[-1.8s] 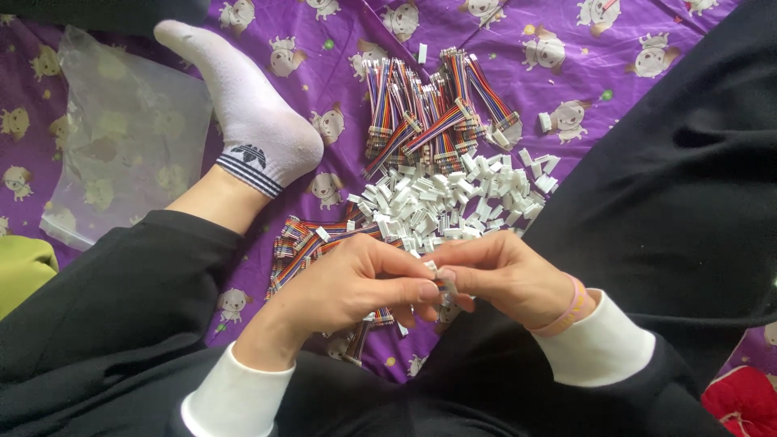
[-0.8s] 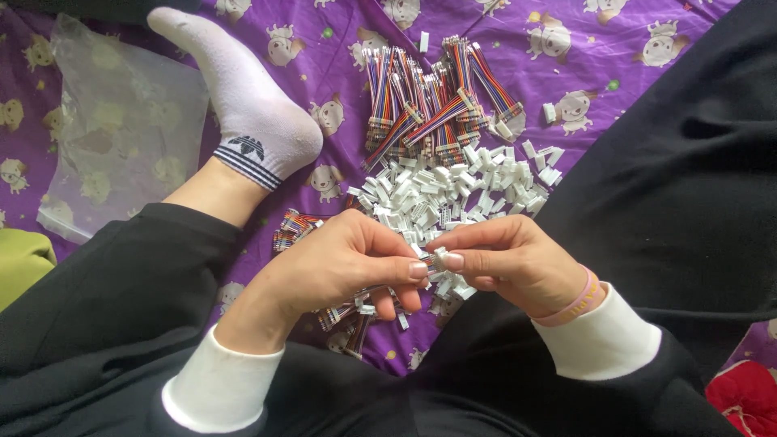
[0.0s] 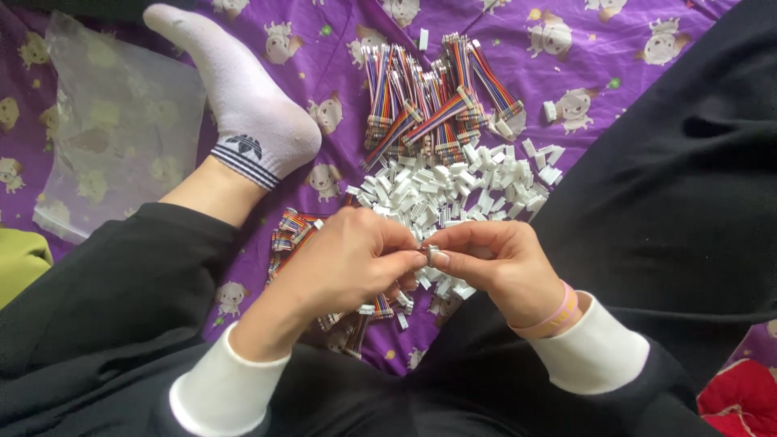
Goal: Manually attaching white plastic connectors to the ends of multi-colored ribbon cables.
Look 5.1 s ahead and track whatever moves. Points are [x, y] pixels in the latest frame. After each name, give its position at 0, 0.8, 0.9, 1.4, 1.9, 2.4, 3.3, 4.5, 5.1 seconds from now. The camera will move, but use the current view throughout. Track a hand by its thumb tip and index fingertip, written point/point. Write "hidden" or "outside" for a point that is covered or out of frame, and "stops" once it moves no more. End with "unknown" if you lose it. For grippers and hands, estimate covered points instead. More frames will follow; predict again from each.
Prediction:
multi-colored ribbon cable: [390, 136] [390, 136] [390, 136] [390, 136] [390, 136] [390, 136] [420, 203] [411, 232] [425, 268]
white plastic connector: hidden hidden hidden hidden hidden hidden hidden [440, 225] [428, 251]
left hand: [411, 265]/[418, 277] [409, 266]/[430, 267] [406, 263]/[420, 279] [403, 261]/[409, 285] [399, 249]/[406, 239] [356, 228]/[354, 230] [434, 235]/[445, 215] [414, 232]/[429, 230] [422, 273]/[434, 274]
right hand: [429, 259]/[426, 243] [444, 253]/[437, 238] [443, 255]/[436, 241] [431, 256]/[426, 241] [433, 249]/[428, 234] [439, 224]/[427, 216] [441, 247]/[424, 243] [454, 232]/[430, 195] [442, 250]/[436, 245]

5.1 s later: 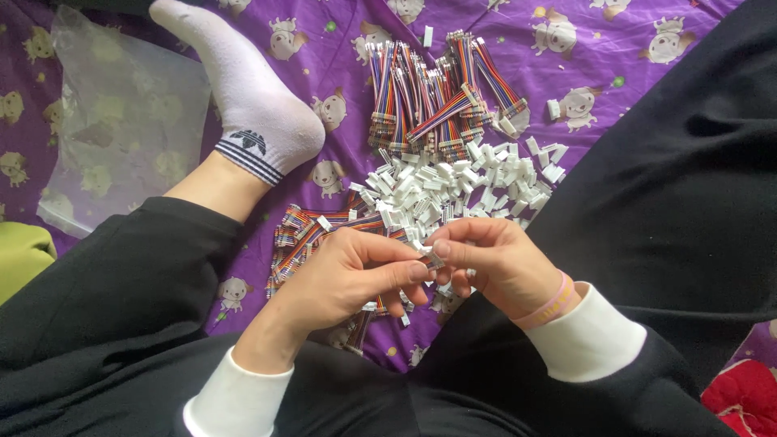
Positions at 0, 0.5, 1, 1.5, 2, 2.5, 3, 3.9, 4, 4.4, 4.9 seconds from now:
multi-colored ribbon cable: [425, 267] [395, 283] [409, 268] [411, 269] [409, 260] [413, 255] [409, 250] [367, 302] stops
multi-colored ribbon cable: [441, 115] [441, 115] [441, 115] [441, 115] [441, 115] [441, 115] [441, 115] [431, 127] [432, 180] [428, 217] [423, 204]
left hand: [422, 272]/[433, 273] [411, 279]/[423, 287] [407, 275]/[420, 285] [408, 270]/[421, 281] [408, 265]/[418, 278] [403, 258]/[409, 284] [403, 254]/[404, 279] [403, 154]/[397, 162] [399, 188]/[394, 205] [405, 193]/[425, 185] [446, 221]/[452, 221]
right hand: [442, 249]/[435, 244] [450, 263]/[438, 254] [444, 264]/[434, 247] [438, 263]/[431, 246] [435, 256]/[431, 245] [431, 255]/[432, 243] [423, 253]/[424, 241] [476, 183]/[488, 135] [453, 194]/[474, 141] [440, 240]/[434, 251] [427, 252]/[429, 260]

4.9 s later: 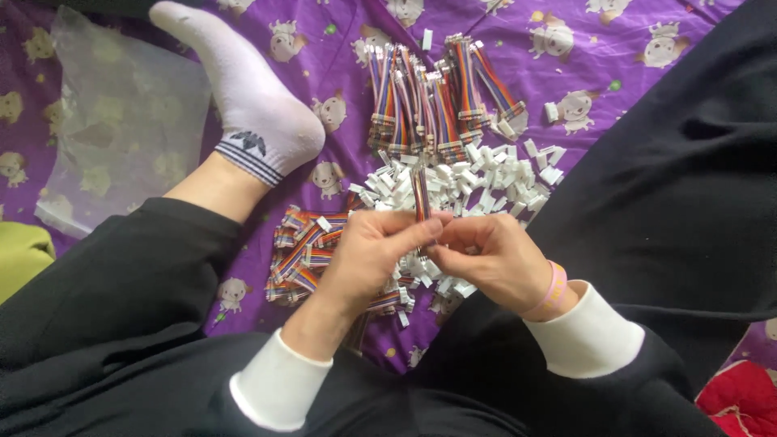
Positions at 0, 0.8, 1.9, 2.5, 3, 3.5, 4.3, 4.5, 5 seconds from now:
multi-colored ribbon cable: [421, 206] [423, 273] [458, 268] [438, 275] [434, 273] [434, 274] [433, 256] [434, 243] [442, 233]
white plastic connector: hidden hidden [456, 256] [454, 255] [452, 256] [449, 256] [448, 246] [448, 230] [450, 223]
left hand: [444, 223]/[451, 224] [451, 245]/[457, 252] [449, 269]/[461, 271] [436, 271]/[441, 280] [435, 268]/[442, 275] [436, 273]/[439, 283] [431, 257]/[436, 268] [437, 241]/[441, 256] [444, 229]/[449, 238]
right hand: [425, 254]/[428, 262] [453, 217]/[444, 221] [469, 265]/[448, 249] [469, 265]/[451, 250] [458, 266]/[449, 248] [458, 263]/[448, 243] [452, 253]/[448, 238] [448, 236]/[448, 225] [453, 230]/[450, 217]

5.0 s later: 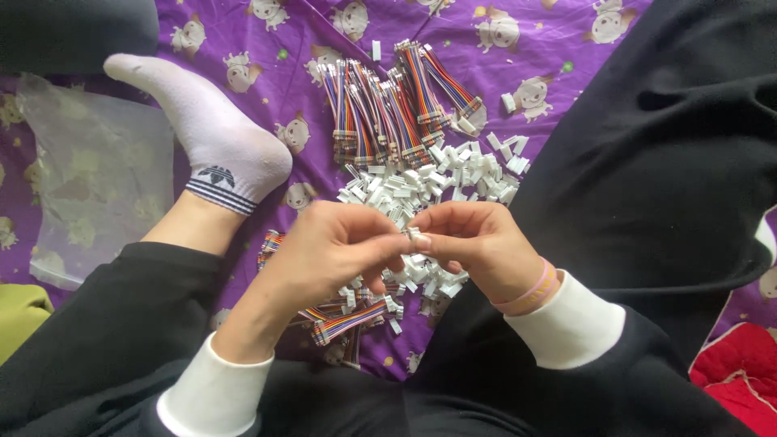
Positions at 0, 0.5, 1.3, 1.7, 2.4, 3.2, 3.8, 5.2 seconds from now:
multi-colored ribbon cable: hidden hidden hidden hidden hidden [412, 92] [423, 211] [406, 231]
left hand: [401, 246]/[409, 253] [394, 236]/[402, 249] [383, 253]/[400, 263] [383, 254]/[394, 274] [387, 246]/[390, 250] [379, 236]/[388, 222] [430, 234]/[449, 223] [404, 231]/[422, 238]
right hand: [417, 242]/[414, 229] [417, 249]/[411, 233] [419, 247]/[415, 231] [409, 255]/[408, 241] [408, 242]/[406, 226] [456, 112]/[458, 124] [426, 247]/[435, 275] [451, 219]/[415, 185]

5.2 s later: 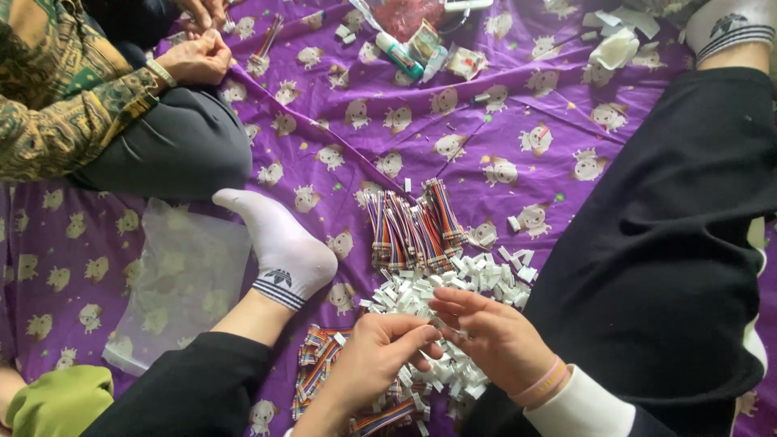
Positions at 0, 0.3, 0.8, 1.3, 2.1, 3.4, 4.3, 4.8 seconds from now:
multi-colored ribbon cable: [431, 334] [416, 352] [413, 362] [410, 374] [410, 377] [404, 372] [407, 365] [406, 365]
white plastic connector: hidden [452, 324] [436, 343] [440, 351] [435, 351] stops
left hand: [429, 334]/[444, 341] [429, 345]/[438, 353] [429, 351]/[436, 358] [424, 368]/[428, 378] [423, 366]/[421, 382] [417, 360]/[418, 375] stops
right hand: [469, 325]/[440, 294] [451, 335]/[437, 314] [448, 339]/[428, 333] [449, 352]/[436, 346] [445, 356]/[432, 346] stops

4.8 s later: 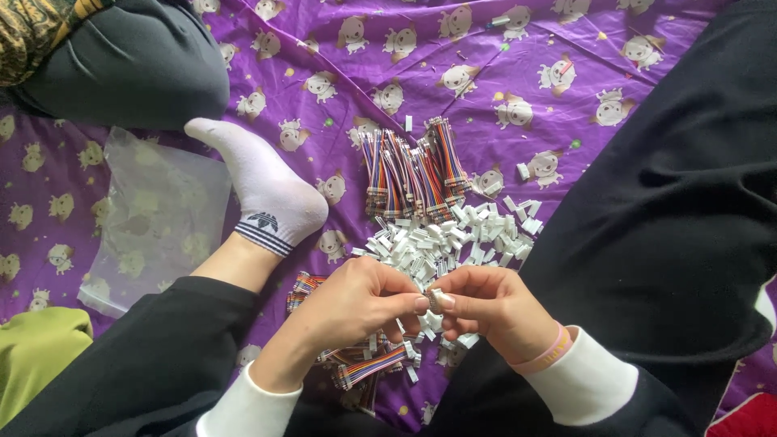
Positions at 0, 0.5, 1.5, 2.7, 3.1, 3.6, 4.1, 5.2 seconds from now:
multi-colored ribbon cable: [409, 313] [408, 314] [411, 298] [413, 293] [412, 292] [415, 285] stops
white plastic connector: [436, 296] [432, 298] [430, 290] [428, 289] [425, 290] [429, 282] stops
left hand: [422, 307]/[422, 323] [421, 305]/[422, 323] [413, 306]/[412, 325] [411, 293]/[404, 304] [408, 292]/[400, 311] [409, 290]/[412, 294] [420, 288]/[422, 297] [415, 294]/[418, 289]
right hand: [446, 303]/[437, 296] [438, 312]/[429, 299] [437, 295]/[428, 285] [435, 295]/[426, 286] [430, 300]/[422, 288] [431, 287]/[426, 276] [432, 286]/[427, 275] [439, 291]/[431, 279]

